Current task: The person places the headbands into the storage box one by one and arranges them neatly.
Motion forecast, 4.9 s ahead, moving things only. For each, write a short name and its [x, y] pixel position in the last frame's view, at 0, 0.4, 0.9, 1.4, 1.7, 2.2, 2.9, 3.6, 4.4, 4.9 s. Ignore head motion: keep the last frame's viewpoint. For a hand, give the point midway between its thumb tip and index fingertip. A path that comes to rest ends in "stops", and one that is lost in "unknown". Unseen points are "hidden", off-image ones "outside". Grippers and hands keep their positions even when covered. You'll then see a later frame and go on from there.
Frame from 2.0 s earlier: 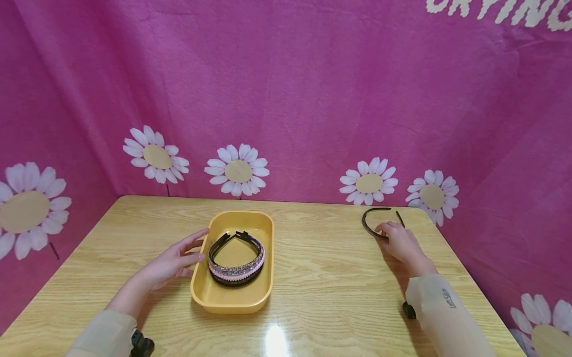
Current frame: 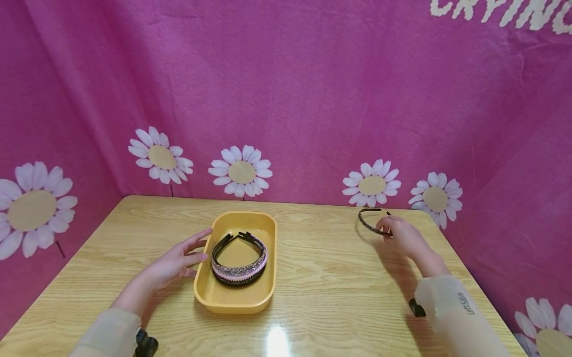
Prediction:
thin dark glittery headband: [374, 222] [372, 218] [367, 212] [360, 206] [356, 202] [345, 196] [317, 192] [280, 200] [249, 216] [241, 225]
right hand: [381, 231] [379, 228] [374, 224] [368, 220] [365, 218] [356, 216] [331, 214] [299, 222] [267, 235] [258, 242]

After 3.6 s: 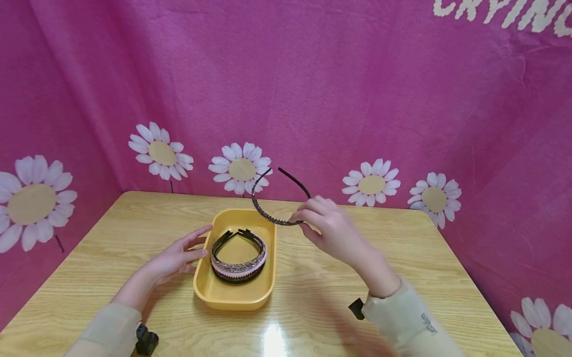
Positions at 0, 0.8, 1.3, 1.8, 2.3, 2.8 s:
thin dark glittery headband: [281, 197] [249, 213] [242, 222] [238, 232] [235, 240] [235, 247]
right hand: [300, 220] [268, 232] [258, 240] [252, 247] [250, 253] [250, 256]

